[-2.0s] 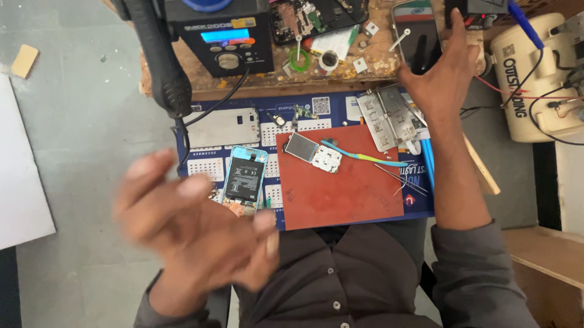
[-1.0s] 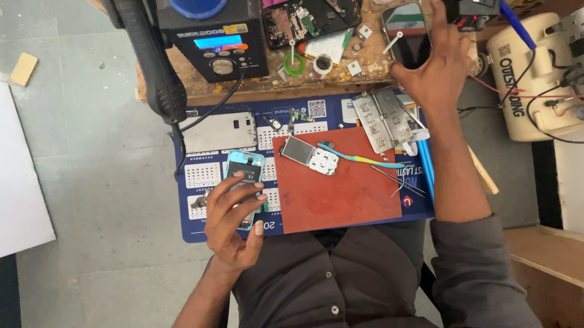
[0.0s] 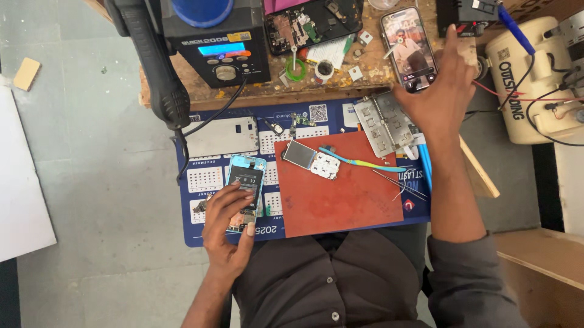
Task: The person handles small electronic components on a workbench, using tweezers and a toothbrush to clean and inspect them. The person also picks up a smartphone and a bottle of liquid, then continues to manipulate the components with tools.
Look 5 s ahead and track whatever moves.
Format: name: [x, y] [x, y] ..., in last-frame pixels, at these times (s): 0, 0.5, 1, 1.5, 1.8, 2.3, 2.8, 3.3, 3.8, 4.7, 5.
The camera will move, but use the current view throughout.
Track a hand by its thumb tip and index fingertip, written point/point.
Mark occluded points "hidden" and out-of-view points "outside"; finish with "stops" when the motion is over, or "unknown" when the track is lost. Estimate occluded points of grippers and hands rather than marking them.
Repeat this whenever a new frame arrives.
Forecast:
keypad phone board with screen: [312, 159] [312, 159] [312, 159] [312, 159] [312, 159] [314, 160] [310, 167] [304, 170] [274, 169] hidden hidden
left hand: [252, 220]/[249, 199] [259, 227]/[257, 206] outside outside outside [307, 178]/[306, 135] [302, 178]/[308, 155] [302, 172]/[298, 167] [273, 173]/[269, 163] outside outside
right hand: [400, 89]/[456, 32] [399, 84]/[458, 36] [390, 145]/[392, 124] [355, 195]/[350, 180] [355, 195]/[350, 180] [352, 195]/[346, 183] [352, 194]/[346, 182] [352, 194]/[346, 183] [355, 196]/[349, 184] [355, 197]/[348, 188] [358, 191]/[354, 181]

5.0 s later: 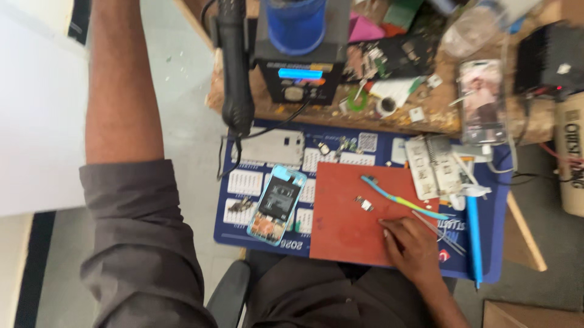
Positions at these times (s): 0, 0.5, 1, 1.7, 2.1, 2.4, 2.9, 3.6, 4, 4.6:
small dark circuit board: [241, 205] hidden hidden [235, 216] [234, 219] [235, 219] [238, 196] [240, 189] stops
small black and gold circuit board: hidden hidden hidden hidden hidden hidden [242, 216] [236, 216] [233, 210] [236, 201]
left hand: [189, 27]/[188, 26] [278, 220]/[265, 205] [266, 219]/[252, 202] [236, 226]/[230, 209] [236, 225]/[233, 213] [238, 224]/[235, 211] [240, 198]/[237, 187] [237, 222]/[231, 213] [232, 214]/[230, 205] [239, 225]/[233, 223]
right hand: [386, 231]/[383, 221] [379, 232]/[375, 222] stops

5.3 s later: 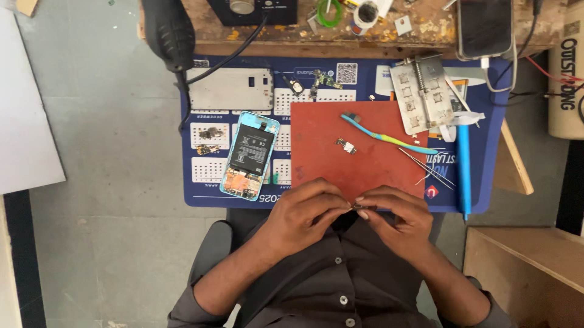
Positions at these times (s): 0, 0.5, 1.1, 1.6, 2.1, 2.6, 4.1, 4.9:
narrow dark charging-port board: [354, 207] [356, 212] [355, 213] [359, 219] [359, 222] [358, 217] [355, 222] [230, 192]
left hand: [344, 213]/[346, 206] [348, 219]/[349, 214] [348, 223]/[349, 219] [338, 225]/[347, 226] [351, 225]/[347, 216] [347, 219]/[348, 207] [347, 227]/[351, 211] [243, 182]/[240, 174]
right hand: [360, 209]/[362, 198] [364, 215]/[365, 207] [368, 219]/[367, 211] [367, 225]/[368, 210] [370, 225]/[368, 216] [377, 214]/[369, 223] [377, 223]/[367, 225] [357, 201]/[349, 188]

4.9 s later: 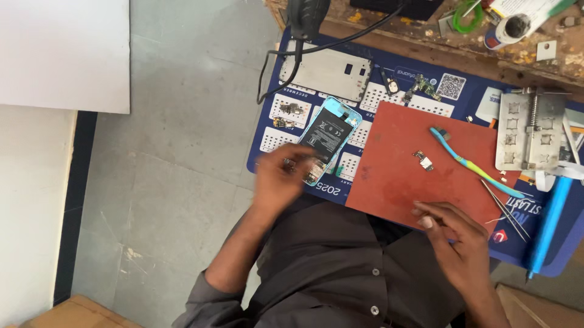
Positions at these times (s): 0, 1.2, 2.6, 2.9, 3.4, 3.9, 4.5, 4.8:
small dark circuit board: [291, 108] [293, 109] [295, 109] [300, 115] [306, 125] [305, 108] stops
narrow dark charging-port board: [294, 166] [289, 143] stops
left hand: [313, 161]/[313, 152] [285, 115]/[285, 102] [293, 109]/[293, 95] [295, 117]/[294, 102] [305, 131]/[294, 124] [297, 118]/[292, 110] [296, 114]/[293, 104] [296, 115]/[295, 103]
right hand: [425, 219]/[419, 202] [410, 217]/[407, 204] [408, 215]/[407, 203] [409, 215]/[407, 202] [410, 213]/[408, 200] [537, 188]/[558, 171] outside outside

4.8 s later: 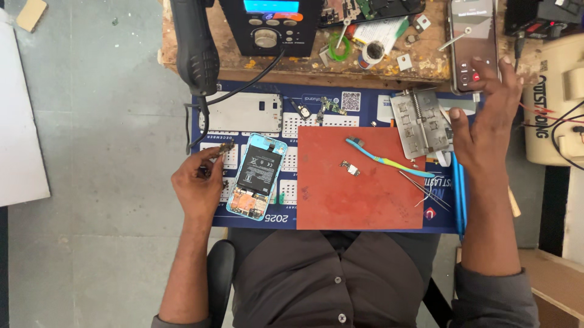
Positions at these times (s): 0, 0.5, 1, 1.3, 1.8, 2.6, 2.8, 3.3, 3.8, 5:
small black and gold circuit board: [212, 158] [213, 166] [213, 174] [219, 172] [216, 168] [217, 166] [216, 167] [216, 167] [212, 170] [216, 167]
left hand: [220, 157]/[215, 148] [206, 159]/[202, 146] [215, 181]/[207, 170] [219, 177]/[210, 168] [217, 173]/[209, 160] [216, 172]/[209, 160] [217, 172]/[211, 160] [215, 172]/[210, 160] [216, 174]/[210, 163] [197, 180]/[196, 173]
right hand: [450, 99]/[474, 81] [473, 112]/[485, 96] [468, 128]/[470, 121] [466, 126]/[480, 119] [355, 172]/[355, 160] [352, 184]/[349, 175] [351, 185]/[349, 175] [350, 183]/[348, 175] [348, 180]/[347, 174] [350, 176]/[349, 170]

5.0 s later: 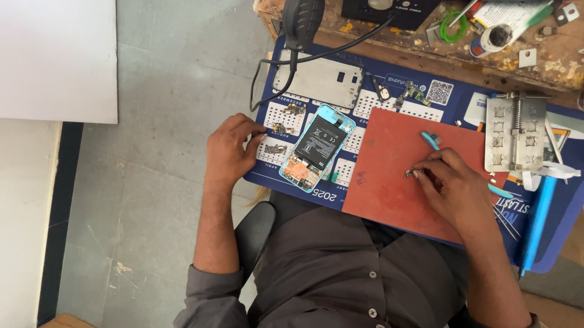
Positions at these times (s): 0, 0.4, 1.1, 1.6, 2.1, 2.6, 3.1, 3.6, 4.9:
narrow dark charging-port board: [275, 149] [274, 150] [285, 165] [386, 204] [396, 213] [392, 215] [397, 215] [371, 199] [373, 195]
left hand: [261, 137]/[262, 130] [274, 159]/[268, 144] [300, 165]/[299, 162] [379, 208]/[381, 208] [398, 220]/[400, 208] [393, 226]/[394, 207] [401, 223]/[376, 211] [382, 205]/[385, 191] [372, 198]/[374, 186]
right hand: [417, 175]/[419, 167] [417, 175]/[418, 169] [417, 177]/[417, 169] [394, 218]/[404, 195] [410, 214]/[409, 202] [416, 209]/[407, 202] [408, 208]/[401, 199] [432, 183]/[436, 176] [498, 188]/[500, 182]

